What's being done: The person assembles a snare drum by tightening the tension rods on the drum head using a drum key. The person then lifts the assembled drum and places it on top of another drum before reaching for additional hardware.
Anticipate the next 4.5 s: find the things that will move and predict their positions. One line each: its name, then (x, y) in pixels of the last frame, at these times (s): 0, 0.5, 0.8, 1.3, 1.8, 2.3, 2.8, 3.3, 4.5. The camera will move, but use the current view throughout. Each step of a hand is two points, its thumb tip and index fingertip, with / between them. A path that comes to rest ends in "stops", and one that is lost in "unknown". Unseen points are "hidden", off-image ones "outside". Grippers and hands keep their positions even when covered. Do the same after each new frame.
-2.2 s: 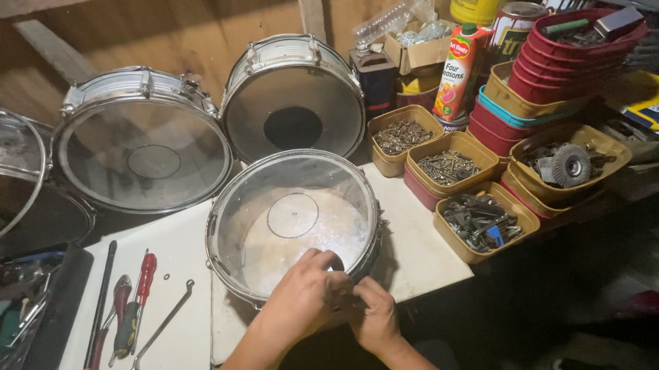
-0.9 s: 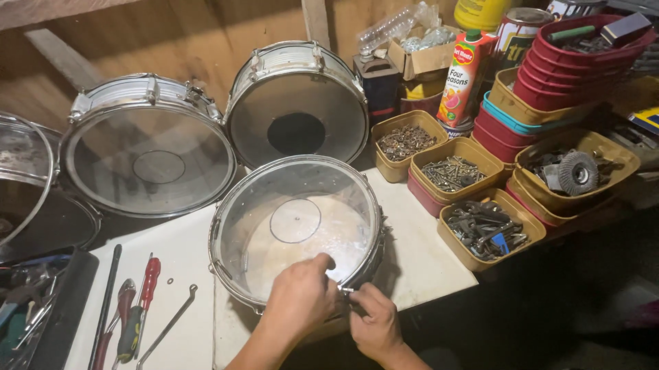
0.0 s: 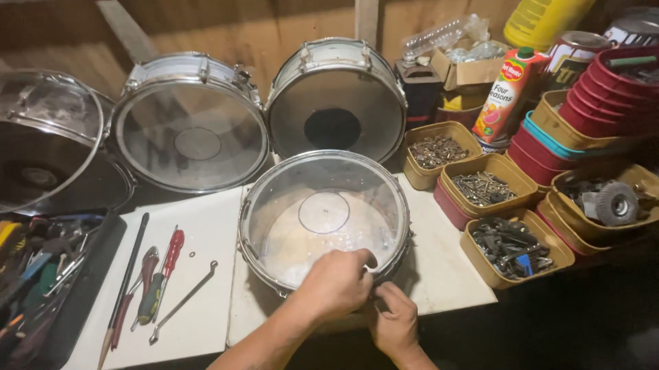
small metal drum key: (369, 270) (366, 284) (374, 264) (367, 275) (363, 279) stops
left hand: (364, 275)/(370, 265) (362, 292)/(365, 292) (369, 267)/(376, 256) (366, 288)/(369, 275) (358, 293)/(363, 285) (368, 296)/(372, 284) (363, 286)/(377, 268) (366, 283)/(376, 265) (352, 286)/(371, 285)

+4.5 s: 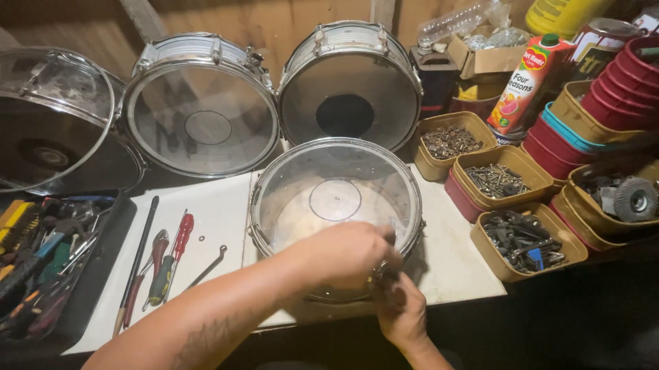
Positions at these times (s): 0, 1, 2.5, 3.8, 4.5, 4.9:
left hand: (367, 275)/(385, 274) (374, 243)/(379, 244) (292, 278)/(259, 251) (376, 287)/(370, 287) (394, 266)/(393, 253) (394, 306)/(382, 289)
right hand: (375, 285)/(377, 287) (376, 285)/(374, 285) (416, 249)/(419, 238) (377, 289)/(377, 291) (380, 291)/(387, 297) (385, 291)/(384, 294)

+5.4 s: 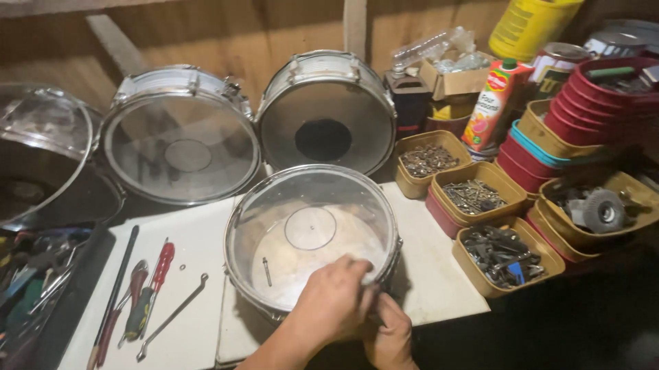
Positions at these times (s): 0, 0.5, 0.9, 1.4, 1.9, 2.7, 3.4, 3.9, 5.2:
left hand: (374, 286)/(369, 274) (353, 277)/(357, 262) (369, 293)/(362, 286) (369, 310)/(351, 305) (360, 318)/(359, 318) (364, 301)/(353, 298) (373, 289)/(360, 282) (355, 315)/(350, 305) (357, 285)/(359, 270)
right hand: (358, 314)/(359, 304) (357, 311)/(362, 312) (356, 315)/(363, 300) (361, 315)/(364, 328) (362, 312)/(356, 310) (352, 311)/(360, 316) (362, 313)/(360, 314) (344, 342)/(351, 336) (352, 316)/(360, 311)

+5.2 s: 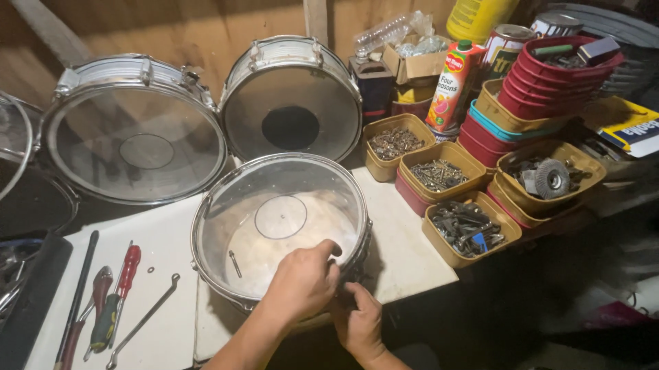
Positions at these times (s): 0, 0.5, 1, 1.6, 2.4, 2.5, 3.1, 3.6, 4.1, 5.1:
left hand: (332, 266)/(334, 252) (336, 262)/(338, 249) (345, 275)/(335, 272) (343, 305)/(328, 295) (338, 293)/(345, 266) (338, 295)/(345, 268) (337, 289)/(346, 265) (330, 294)/(342, 275) (346, 274)/(341, 266) (320, 276)/(318, 279)
right hand: (330, 297)/(338, 292) (327, 311)/(336, 302) (339, 291)/(337, 298) (334, 298)/(338, 296) (362, 265)/(365, 260) (362, 264)/(364, 259) (363, 264)/(363, 260) (360, 265)/(369, 262) (359, 265)/(370, 263) (361, 266)/(364, 260)

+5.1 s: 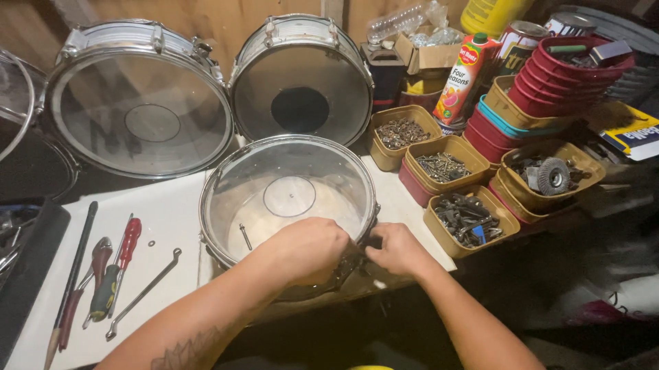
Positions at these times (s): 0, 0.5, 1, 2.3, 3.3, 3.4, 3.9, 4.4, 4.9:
left hand: (329, 257)/(327, 260) (344, 259)/(339, 258) (348, 256)/(338, 258) (351, 252)/(344, 245) (345, 243)/(339, 239) (349, 252)/(349, 252) (358, 248)/(353, 237) (333, 251)/(335, 251) (343, 257)/(340, 246)

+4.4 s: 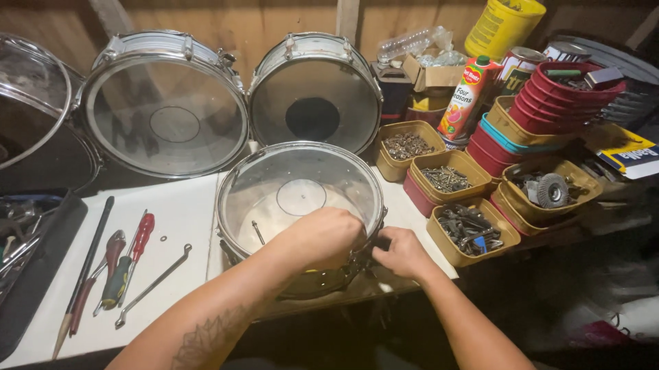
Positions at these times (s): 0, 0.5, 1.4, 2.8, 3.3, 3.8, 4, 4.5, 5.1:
left hand: (342, 245)/(345, 247) (352, 252)/(349, 242) (357, 258)/(350, 251) (374, 256)/(358, 245) (370, 280)/(369, 259) (365, 229)/(360, 225) (369, 264)/(366, 256) (357, 229)/(356, 225) (361, 233)/(361, 220)
right hand: (373, 254)/(375, 247) (373, 251)/(377, 246) (377, 249)/(381, 232) (380, 251)/(384, 238) (379, 249)/(383, 238) (377, 247)/(382, 237) (376, 249)/(382, 234) (375, 248)/(381, 232) (376, 251)/(377, 240)

